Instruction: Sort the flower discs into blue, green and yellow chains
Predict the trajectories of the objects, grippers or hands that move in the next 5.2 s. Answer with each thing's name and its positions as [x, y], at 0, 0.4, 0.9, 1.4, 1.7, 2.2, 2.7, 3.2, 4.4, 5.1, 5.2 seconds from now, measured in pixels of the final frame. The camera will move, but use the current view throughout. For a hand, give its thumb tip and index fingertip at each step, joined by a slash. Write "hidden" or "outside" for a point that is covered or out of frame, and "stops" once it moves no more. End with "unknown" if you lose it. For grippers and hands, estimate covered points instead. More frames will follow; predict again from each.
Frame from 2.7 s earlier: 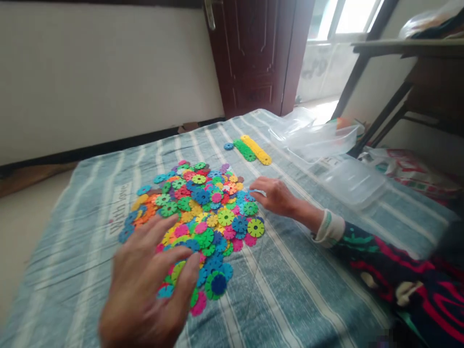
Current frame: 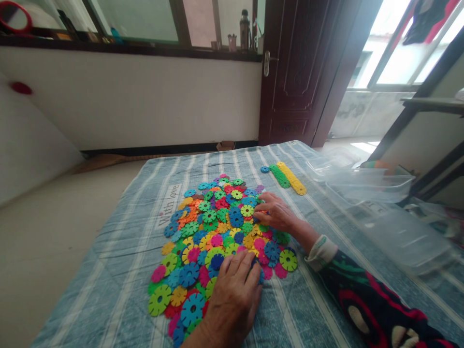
right hand: [255, 213]/[256, 214] [264, 209]/[263, 210] [268, 207]/[264, 207] [261, 214]/[259, 217] [263, 210]/[261, 207] [259, 212]/[257, 210] [249, 224]/[249, 223] [252, 221]/[251, 221] [258, 223]/[257, 217] [262, 213]/[261, 210] [263, 216]/[262, 212]

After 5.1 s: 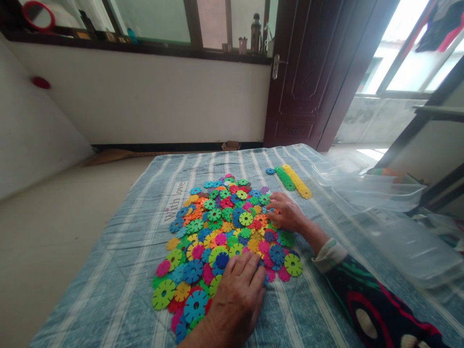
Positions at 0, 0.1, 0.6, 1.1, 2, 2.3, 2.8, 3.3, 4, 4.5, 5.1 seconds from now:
small yellow flower disc: hidden hidden hidden [258, 220] [262, 221] [272, 207] [283, 201] [307, 200] [309, 193] stops
right hand: [267, 215]/[266, 211] [267, 217]/[266, 213] [264, 217]/[264, 213] [266, 223]/[265, 218] [264, 222]/[265, 221] [274, 205]/[275, 207] [286, 198]/[288, 200] [310, 197]/[307, 198] [315, 192]/[309, 188] [307, 195]/[308, 187] [302, 196]/[306, 189]

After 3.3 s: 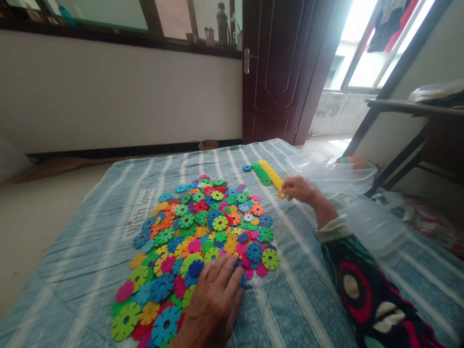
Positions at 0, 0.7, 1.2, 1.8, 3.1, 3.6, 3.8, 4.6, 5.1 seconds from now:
left hand: [238, 285]/[245, 271] [235, 286]/[243, 270] [235, 285]/[242, 269] [236, 285]/[242, 269] [238, 287]/[246, 273] [239, 290]/[250, 278] [240, 292]/[250, 281] [243, 292]/[252, 285] [244, 292]/[252, 286]
right hand: [284, 192]/[282, 194] [290, 186]/[284, 183] [283, 191]/[283, 182] [279, 191]/[282, 184] [238, 220]/[237, 221] [238, 235]/[235, 236] [238, 241]/[233, 242] [240, 239]/[236, 232] [236, 244]/[234, 233]

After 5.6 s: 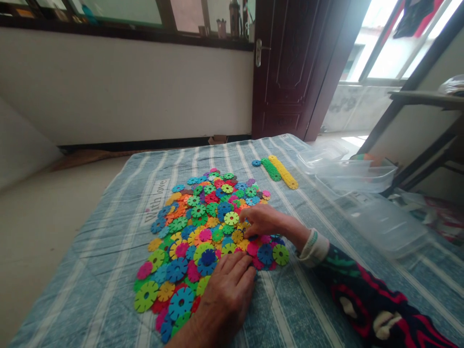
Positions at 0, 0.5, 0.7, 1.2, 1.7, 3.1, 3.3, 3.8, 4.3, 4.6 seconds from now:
small yellow flower disc: [244, 227] [277, 194] [296, 201] [294, 204] [294, 204] [285, 206] [287, 206] [296, 185] stops
left hand: [251, 278]/[260, 272] [255, 276]/[260, 268] [258, 277]/[263, 268] [267, 275]/[270, 258] [269, 281]/[274, 266] [256, 285]/[265, 273] [254, 284]/[263, 273] stops
right hand: [246, 236]/[241, 223] [277, 192]/[280, 193] [293, 197]/[297, 197] [293, 200]/[295, 198] [293, 199]/[295, 199] [287, 213]/[283, 204] [287, 211]/[288, 203] [296, 184]/[301, 186] [296, 183]/[298, 183] [295, 187]/[298, 180]

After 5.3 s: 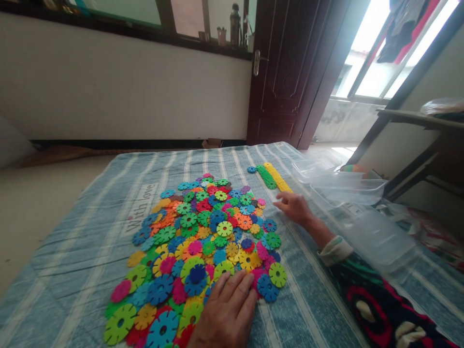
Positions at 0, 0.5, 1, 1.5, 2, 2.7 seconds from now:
small yellow flower disc: hidden hidden [242, 250] [241, 236] [249, 217] [292, 196]
left hand: [249, 305]/[258, 296] [255, 312]/[262, 303] [255, 312]/[262, 302] [242, 284]/[248, 277] [234, 266]/[241, 262] [229, 269]/[240, 264]
right hand: [276, 203]/[276, 200] [245, 264]/[244, 249] [245, 263]/[244, 249] [244, 230]/[243, 238] [254, 211]/[256, 220] [294, 189]/[292, 196]

